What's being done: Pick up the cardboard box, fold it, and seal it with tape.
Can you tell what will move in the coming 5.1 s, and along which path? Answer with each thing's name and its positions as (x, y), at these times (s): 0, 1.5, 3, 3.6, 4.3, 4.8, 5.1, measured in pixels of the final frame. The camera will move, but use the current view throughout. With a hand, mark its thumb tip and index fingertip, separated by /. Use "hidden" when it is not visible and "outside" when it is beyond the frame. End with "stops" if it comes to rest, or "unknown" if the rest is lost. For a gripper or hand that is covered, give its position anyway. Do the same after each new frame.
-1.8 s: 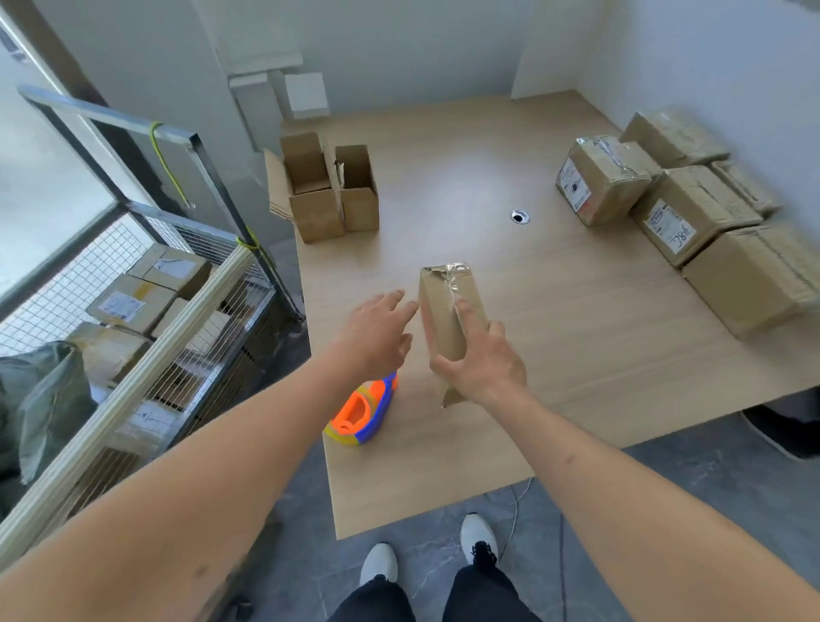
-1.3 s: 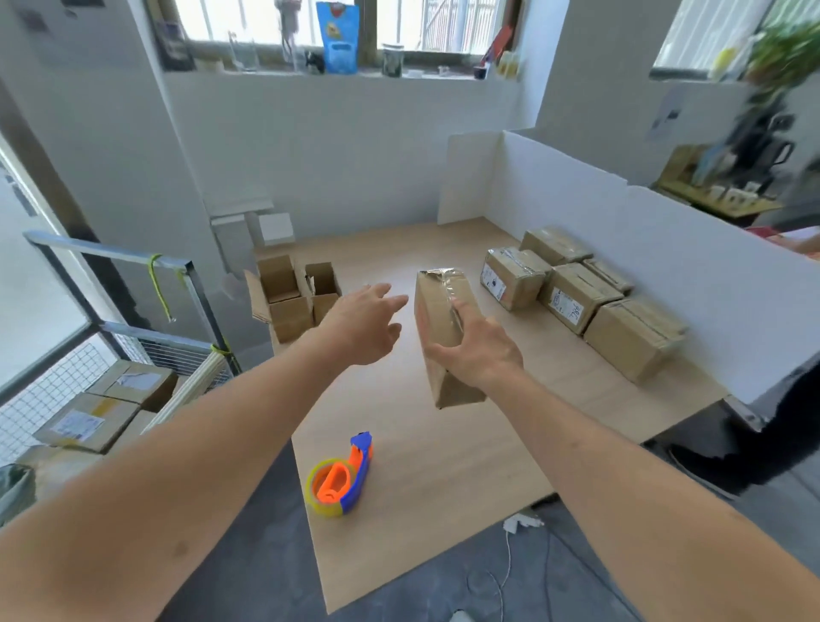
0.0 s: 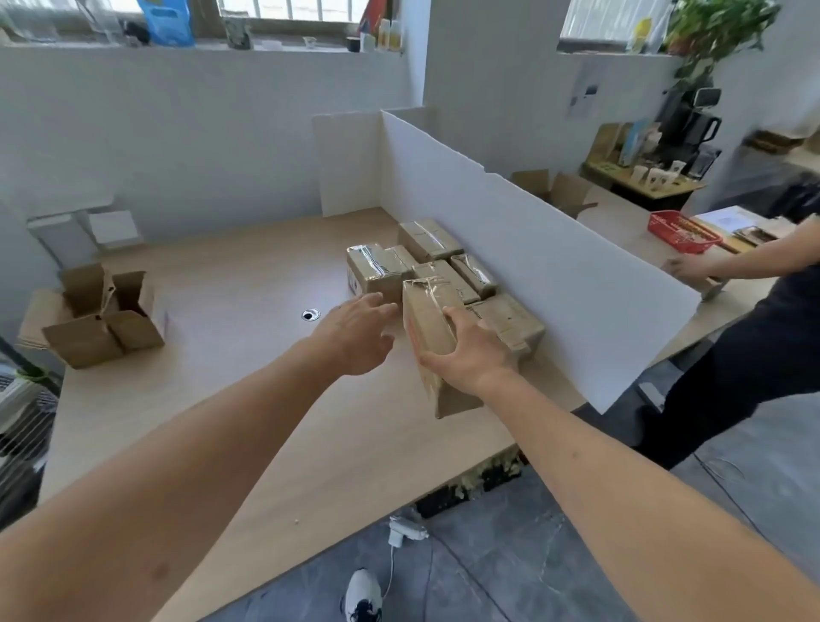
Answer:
narrow taped cardboard box with red print: (439, 344) (406, 315) stops
small cardboard box: (133, 312) (133, 312) (133, 312) (133, 312) (133, 312) (142, 311) (157, 333)
left hand: (391, 335)/(391, 310) (393, 316)/(386, 302) (108, 269)/(94, 246) (30, 306)/(22, 297) (51, 325)/(57, 311) (88, 337)/(92, 319) (100, 343)/(110, 325)
right hand: (421, 353)/(444, 309) (405, 318)/(415, 301) (147, 256)/(154, 236) (76, 299)/(89, 295) (95, 316)/(110, 303) (149, 323)/(145, 325) (167, 345)/(166, 345)

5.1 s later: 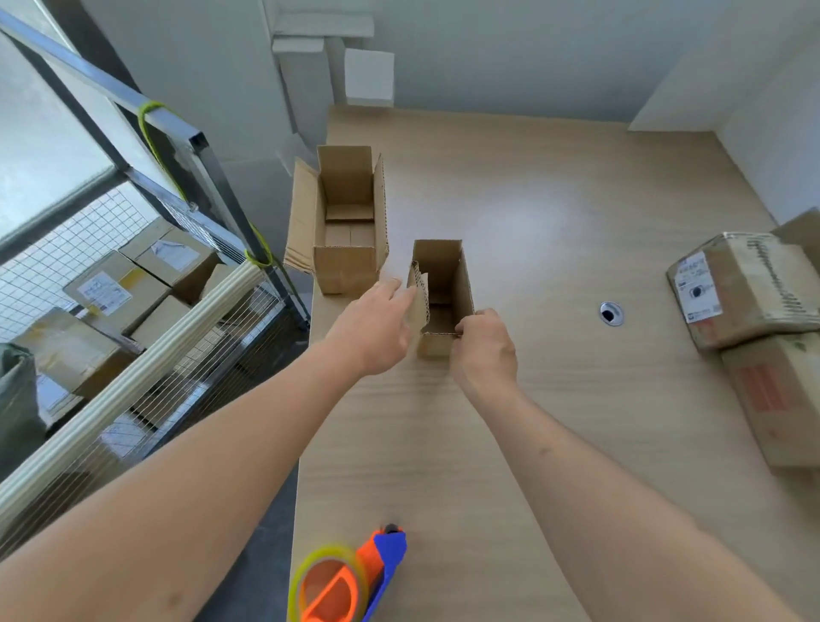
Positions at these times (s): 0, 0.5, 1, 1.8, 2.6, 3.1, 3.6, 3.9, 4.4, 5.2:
small cardboard box: (441, 298) (467, 405) (482, 466) (446, 471) (439, 483) (455, 540) (475, 561) stops
blue and orange tape dispenser: (348, 581) (348, 581) (348, 581) (348, 581) (335, 552) (401, 523) (404, 516) (407, 518) (421, 518) (394, 523)
left hand: (404, 321)/(411, 289) (441, 441)/(462, 414) (476, 533)/(480, 528) (429, 502)/(392, 450) (358, 600)/(335, 524) (386, 579)/(436, 497) (397, 565)/(441, 479) (398, 558)/(457, 503) (413, 550)/(472, 501) (398, 560)/(442, 517)
right hand: (472, 341)/(462, 334) (524, 452)/(508, 447) (531, 475)/(515, 467) (471, 493)/(461, 452) (480, 494)/(460, 461) (478, 543)/(471, 504) (464, 520)/(455, 516) (473, 518)/(465, 522) (499, 532)/(495, 539) (521, 522)/(526, 537)

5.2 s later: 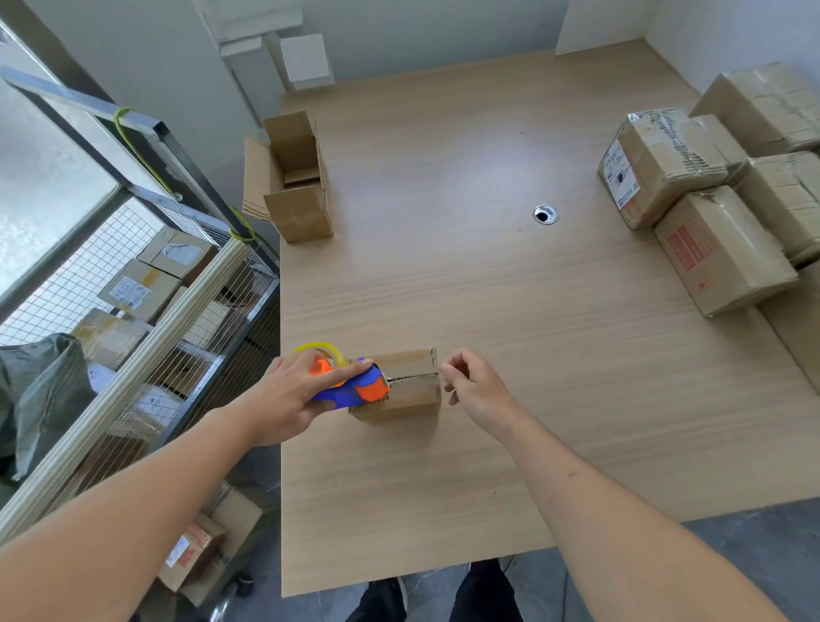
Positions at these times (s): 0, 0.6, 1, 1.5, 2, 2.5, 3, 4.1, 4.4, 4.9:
small cardboard box: (400, 383) (400, 383) (402, 383) (393, 388) (381, 388) (381, 387) (385, 383) (411, 374) (402, 361) (401, 362)
blue and orange tape dispenser: (341, 380) (346, 379) (347, 380) (333, 389) (258, 408) (287, 420) (291, 425) (282, 385) (294, 384) (306, 388)
left hand: (337, 394)/(363, 354) (336, 382)/(374, 347) (339, 385)/(376, 350) (332, 393)/(371, 354) (266, 407)/(297, 379) (296, 418)/(324, 387) (306, 414)/(328, 396) (283, 409)/(293, 346) (292, 408)/(311, 353) (297, 414)/(328, 368)
right hand: (446, 369)/(448, 376) (449, 366)/(448, 373) (438, 365)/(440, 357) (416, 366)/(416, 336) (413, 366)/(411, 335) (365, 379)/(399, 344) (345, 397)/(387, 345) (384, 419)/(401, 357) (401, 411)/(377, 354) (341, 392)/(346, 382)

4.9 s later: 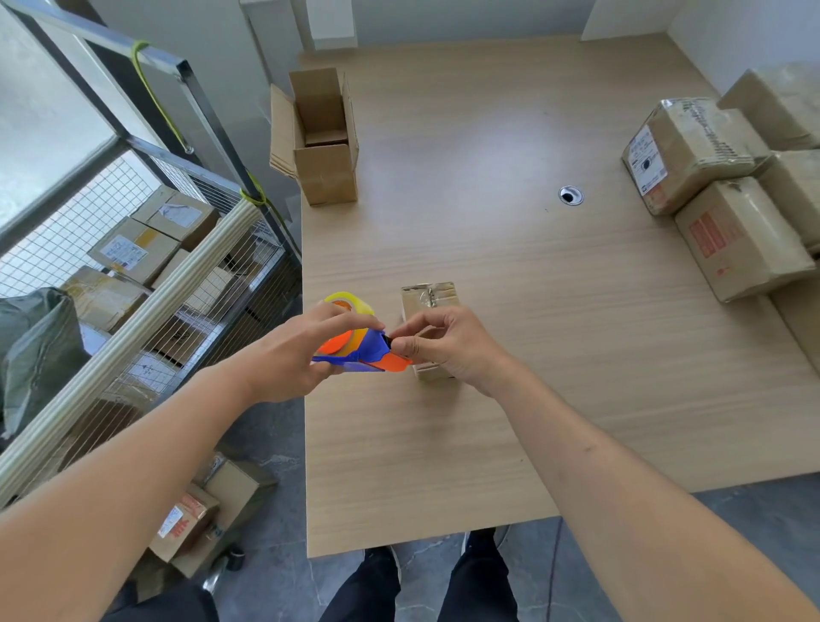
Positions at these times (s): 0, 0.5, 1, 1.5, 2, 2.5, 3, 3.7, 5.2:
small cardboard box: (432, 327) (432, 327) (432, 327) (432, 327) (432, 327) (432, 327) (442, 323) (445, 322) (450, 322)
blue and orange tape dispenser: (359, 340) (367, 361) (386, 376) (368, 386) (353, 385) (367, 375) (379, 372) (393, 378) (369, 337)
left hand: (341, 369)/(380, 321) (342, 381)/(396, 343) (364, 389)/(414, 338) (359, 386)/(399, 348) (347, 382)/(383, 344) (362, 372)/(399, 335) (375, 368)/(413, 332) (389, 375)/(421, 338) (364, 343)/(375, 297)
right hand: (393, 346)/(396, 338) (416, 328)/(409, 353) (430, 356)/(427, 351) (484, 357)/(483, 360) (491, 352)/(491, 355) (473, 354)/(471, 353) (450, 348)/(463, 336) (449, 337)/(461, 301) (456, 366)/(452, 303)

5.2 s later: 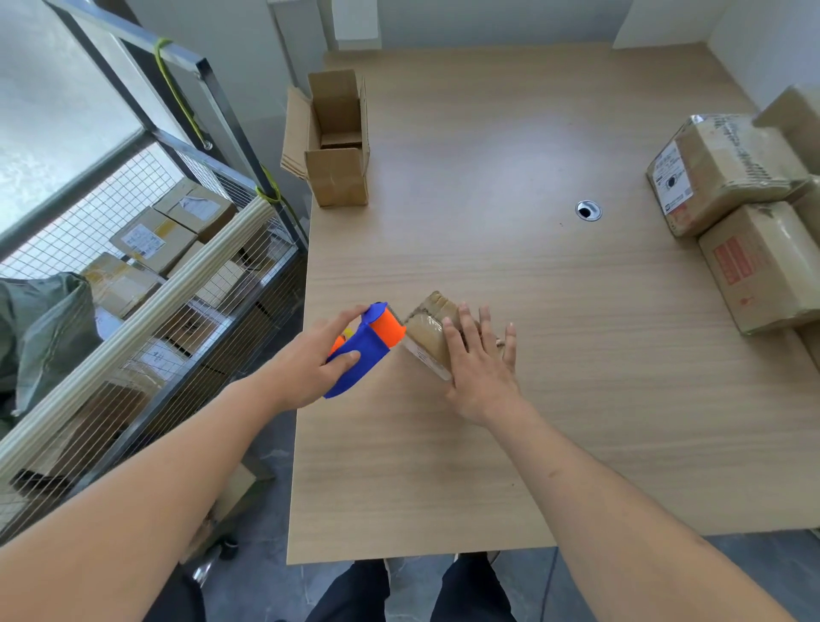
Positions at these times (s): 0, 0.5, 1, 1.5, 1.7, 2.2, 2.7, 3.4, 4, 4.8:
small cardboard box: (448, 336) (465, 338) (469, 337) (429, 338) (431, 338) (431, 338) (431, 338) (431, 338) (431, 338) (426, 325)
blue and orange tape dispenser: (361, 348) (346, 338) (339, 337) (340, 352) (346, 360) (367, 388) (369, 390) (339, 397) (346, 378) (355, 384)
left hand: (355, 353)/(370, 307) (332, 360)/(361, 304) (323, 360)/(355, 307) (325, 377)/(359, 327) (328, 386)/(367, 334) (339, 407)/(389, 359) (340, 407)/(393, 362) (333, 392)/(370, 357) (342, 372)/(378, 342) (351, 381)/(384, 351)
right hand: (452, 382)/(451, 317) (417, 337)/(455, 335) (419, 342)/(454, 320) (432, 388)/(412, 343) (406, 361)/(401, 337) (431, 355)/(418, 352) (418, 386)/(413, 376) (486, 374)/(482, 374) (472, 369)/(469, 365) (447, 369)/(439, 347)

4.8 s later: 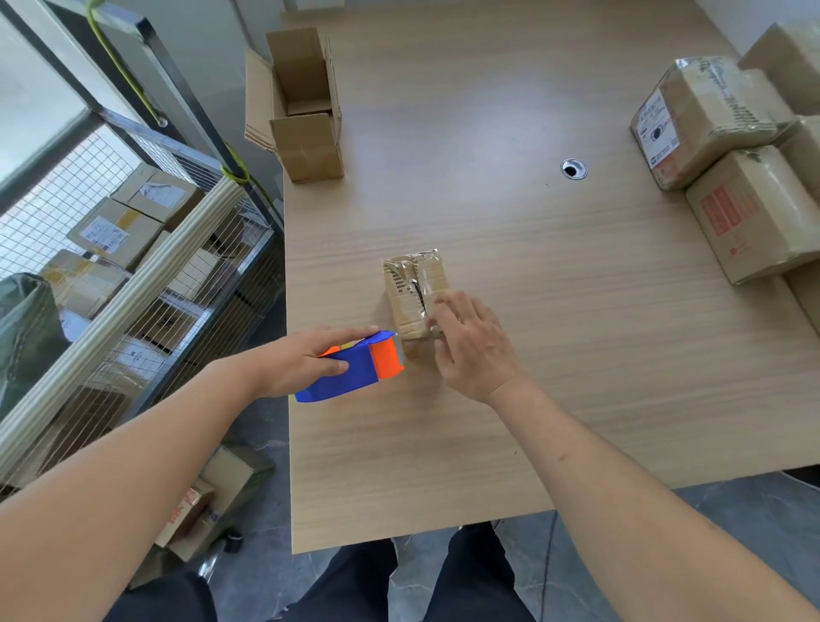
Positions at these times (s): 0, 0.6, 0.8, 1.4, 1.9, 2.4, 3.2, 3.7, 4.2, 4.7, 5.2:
small cardboard box: (418, 298) (412, 298) (411, 297) (413, 298) (414, 299) (424, 308) (442, 314) (445, 312) (440, 305) (436, 302) (452, 300)
blue and orange tape dispenser: (347, 365) (332, 367) (325, 369) (345, 372) (356, 349) (348, 365) stops
left hand: (343, 363)/(375, 328) (328, 366)/(356, 329) (318, 368)/(349, 331) (358, 345)/(350, 357) (379, 365)/(358, 318) (420, 345)/(417, 335) (432, 369)/(440, 339) (429, 351)/(447, 342) (418, 308)/(411, 278) (425, 316)/(415, 295) (405, 306)/(408, 264)
right hand: (442, 343)/(432, 320) (400, 337)/(412, 289) (404, 335)/(411, 287) (401, 338)/(410, 289) (395, 342)/(413, 293) (432, 352)/(426, 286) (484, 348)/(462, 306) (437, 365)/(470, 299) (413, 350)/(458, 286) (411, 338)/(459, 268) (424, 329)/(466, 262)

